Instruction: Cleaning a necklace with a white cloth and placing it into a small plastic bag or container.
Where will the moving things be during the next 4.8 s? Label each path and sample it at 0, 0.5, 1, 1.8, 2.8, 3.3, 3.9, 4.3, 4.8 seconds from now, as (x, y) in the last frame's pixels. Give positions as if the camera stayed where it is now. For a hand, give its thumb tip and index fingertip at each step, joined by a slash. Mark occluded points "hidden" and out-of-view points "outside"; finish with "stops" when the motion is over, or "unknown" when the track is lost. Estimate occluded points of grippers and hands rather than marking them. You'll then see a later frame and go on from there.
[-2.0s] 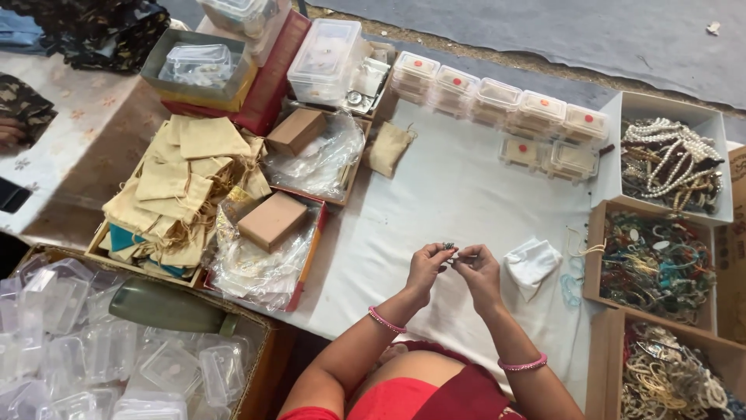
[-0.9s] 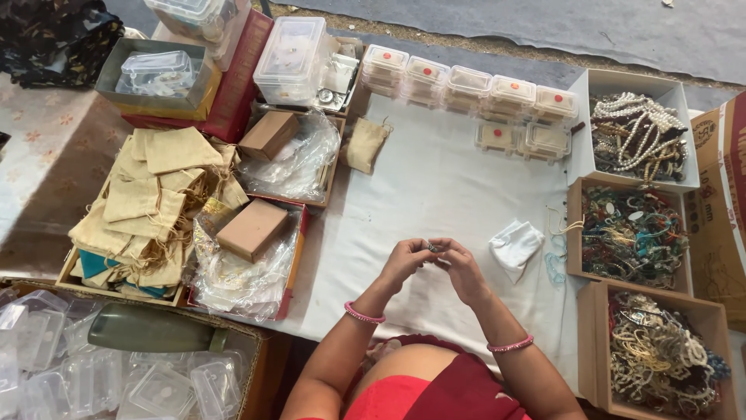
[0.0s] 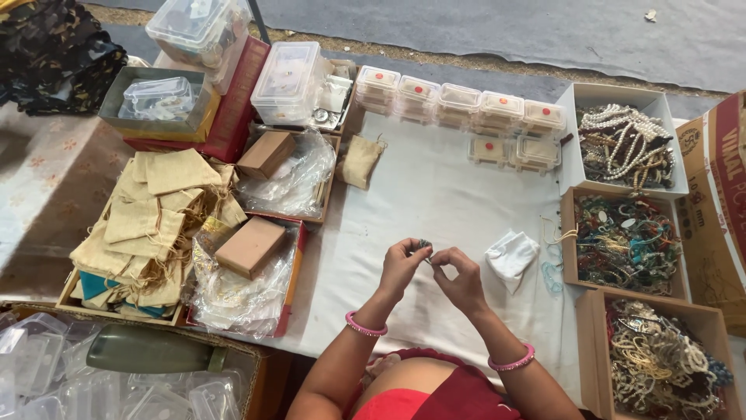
dark beaded necklace: (424, 249) (436, 256) (444, 269) (458, 273) (437, 271) (441, 276) (439, 280) (436, 281) (441, 265)
small clear plastic bag: hidden hidden hidden hidden (419, 258) (429, 270) stops
left hand: (429, 248)/(430, 250) (437, 259)/(437, 260) (441, 276)/(440, 267) (320, 171)/(303, 164) (423, 256)/(416, 236) (431, 279)/(435, 243) (443, 304)/(441, 253) (435, 289)/(435, 260) (432, 277)/(426, 260)
right hand: (434, 266)/(437, 259) (442, 267)/(441, 265) (453, 258)/(431, 256) (475, 260)/(455, 262) (440, 257)/(431, 260) (440, 263)/(434, 263) (437, 268)/(434, 267) (433, 270)/(433, 271) (431, 268)/(432, 258)

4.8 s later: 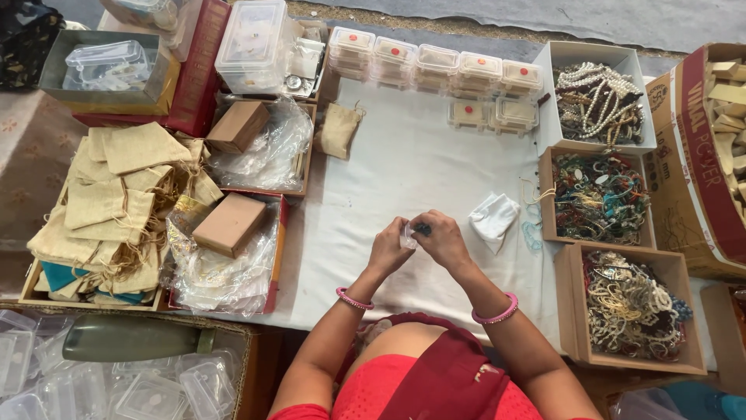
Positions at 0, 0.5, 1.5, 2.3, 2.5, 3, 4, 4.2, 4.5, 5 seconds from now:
dark beaded necklace: (422, 230) (417, 232) hidden hidden hidden hidden (441, 222) stops
small clear plastic bag: (408, 238) (412, 237) hidden (435, 219) stops
white cloth: (493, 219) (493, 219) (493, 219) (452, 217) (453, 218) (454, 219) (458, 227) (447, 208) (443, 201) (471, 223)
left hand: (413, 243)/(407, 225) (415, 245)/(410, 227) (413, 248)/(391, 212) (434, 264)/(428, 231) (434, 265)/(425, 229) (434, 266)/(431, 224) (431, 268)/(423, 212) (431, 268)/(422, 213) (432, 269)/(424, 212) (435, 262)/(421, 214)
right hand: (412, 234)/(413, 223) (412, 240)/(411, 221) (428, 219)/(434, 198) (453, 240)/(444, 219) (454, 243)/(443, 223) (454, 243)/(444, 223) (456, 249)/(443, 240) (450, 227)/(444, 210) (438, 222)/(431, 204) (462, 245)/(464, 225)

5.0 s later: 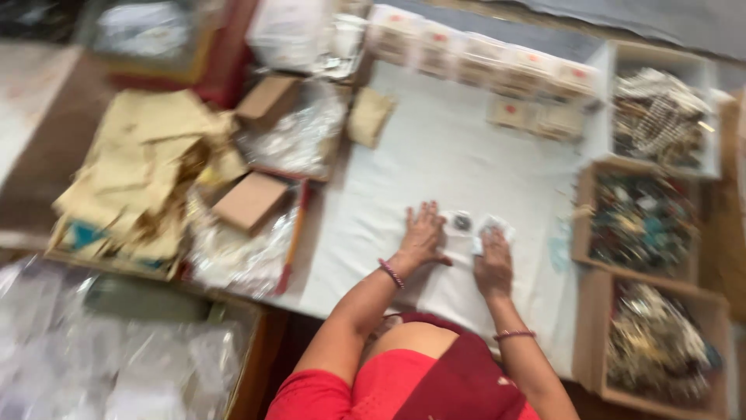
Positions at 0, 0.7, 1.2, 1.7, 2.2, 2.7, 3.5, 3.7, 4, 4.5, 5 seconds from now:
dark beaded necklace: (462, 223) (462, 223) (462, 223) (462, 223) (462, 234) (463, 244) (474, 243) (463, 244) (439, 244) hidden hidden
small clear plastic bag: (459, 223) (459, 223) (459, 223) (459, 223) (460, 233) (461, 243) (473, 243) (461, 243) (438, 244) hidden hidden
white cloth: (493, 231) (497, 237) (499, 237) (517, 240) stops
beige drawstring pouch: (120, 167) (120, 167) (120, 167) (386, 186) (422, 208) (422, 208) (422, 208) (424, 214) (438, 222) (441, 226) (443, 231)
left hand: (450, 265)/(441, 215) (256, 209)/(242, 209) (197, 180)/(161, 172) (404, 238)/(391, 198) (422, 252)/(418, 230) (420, 246)/(417, 231) (420, 244)/(418, 231) (423, 236)/(421, 232) (426, 245)/(433, 236) (435, 256)/(444, 243) (435, 250)/(436, 239)
right hand: (481, 251)/(485, 231) (486, 253)/(489, 233) (488, 254)/(491, 233) (475, 241)/(476, 221) (450, 244)/(449, 236) (458, 246)/(462, 238) (468, 246)/(478, 239) (453, 244)/(461, 237) (433, 248)/(438, 240) (445, 247)/(459, 236) (441, 245)/(452, 238)

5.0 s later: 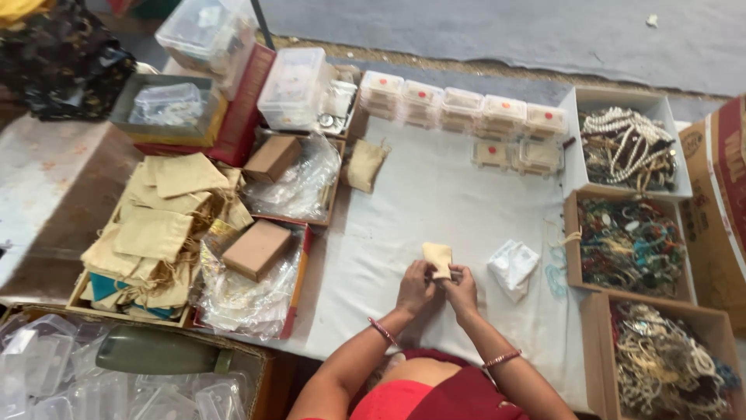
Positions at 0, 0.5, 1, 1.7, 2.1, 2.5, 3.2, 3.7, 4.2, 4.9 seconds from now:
white cloth: (513, 267) (513, 267) (513, 267) (500, 265) (494, 271) (477, 272) (466, 263) (468, 263) (455, 276) (471, 291)
beige drawstring pouch: (437, 259) (434, 265) (446, 268) (487, 240) stops
clear plastic box with red dot: hidden hidden hidden hidden hidden hidden hidden hidden (256, 310) (434, 270)
left hand: (432, 279)/(431, 268) (428, 281)/(424, 271) (437, 284)/(432, 266) (430, 306)/(424, 288) (396, 265)/(339, 253) (418, 296)/(401, 271) (180, 349)/(160, 355) (222, 403)/(196, 398) (248, 318)/(224, 304) (427, 299)/(417, 269)
right hand: (439, 276)/(448, 268) (437, 278)/(447, 266) (456, 282)/(456, 265) (498, 292)/(498, 271) (491, 302)/(487, 283) (485, 296)/(483, 280) (468, 291)/(468, 268) (472, 291)/(470, 269) (452, 300)/(463, 291) (482, 314)/(477, 293)

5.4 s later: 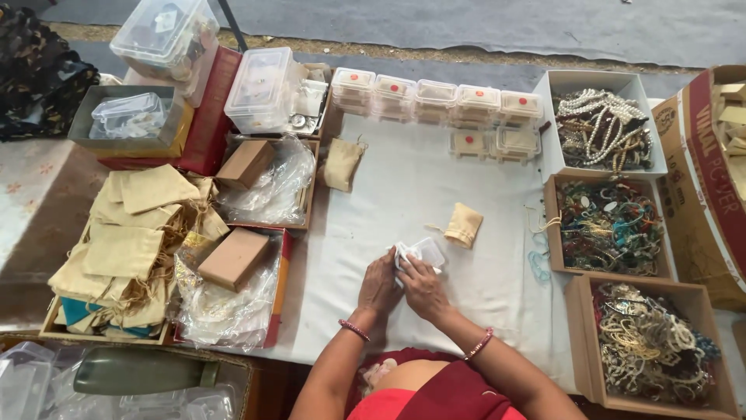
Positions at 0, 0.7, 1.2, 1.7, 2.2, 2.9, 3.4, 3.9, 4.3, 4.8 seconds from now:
white cloth: (407, 255) (407, 263) (417, 261) (441, 241) (429, 240) (434, 236) (433, 237) (405, 251) (415, 259) (430, 252)
right hand: (407, 282)/(398, 271) (410, 287)/(401, 274) (422, 283)/(416, 271) (440, 265)/(435, 252) (424, 266)/(417, 246) (438, 259)/(433, 243) (435, 257)/(431, 242) (403, 275)/(399, 261) (422, 282)/(413, 272) (431, 269)/(426, 267)

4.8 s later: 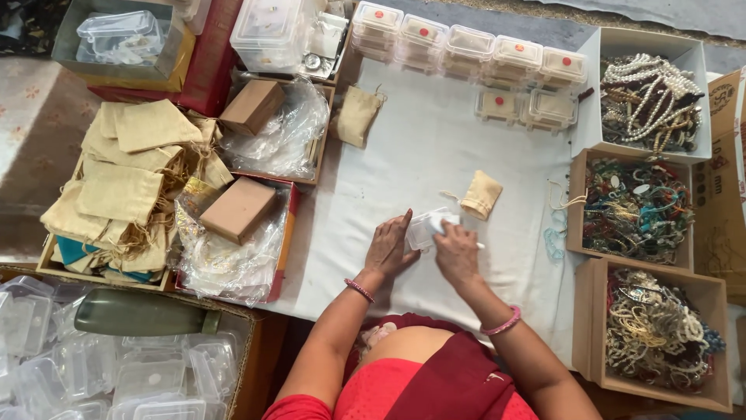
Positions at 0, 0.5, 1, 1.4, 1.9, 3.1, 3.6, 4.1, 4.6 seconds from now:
white cloth: (443, 224) (436, 209) (455, 217) (414, 218) (458, 228) (440, 231) (454, 176) (422, 206) (422, 209)
right hand: (443, 242)/(437, 239) (434, 228)/(425, 216) (450, 242)/(449, 226) (414, 247)/(409, 225) (454, 250)/(450, 235) (438, 253)/(433, 230) (448, 197)/(453, 180) (421, 230)/(416, 217) (426, 226)/(419, 216)

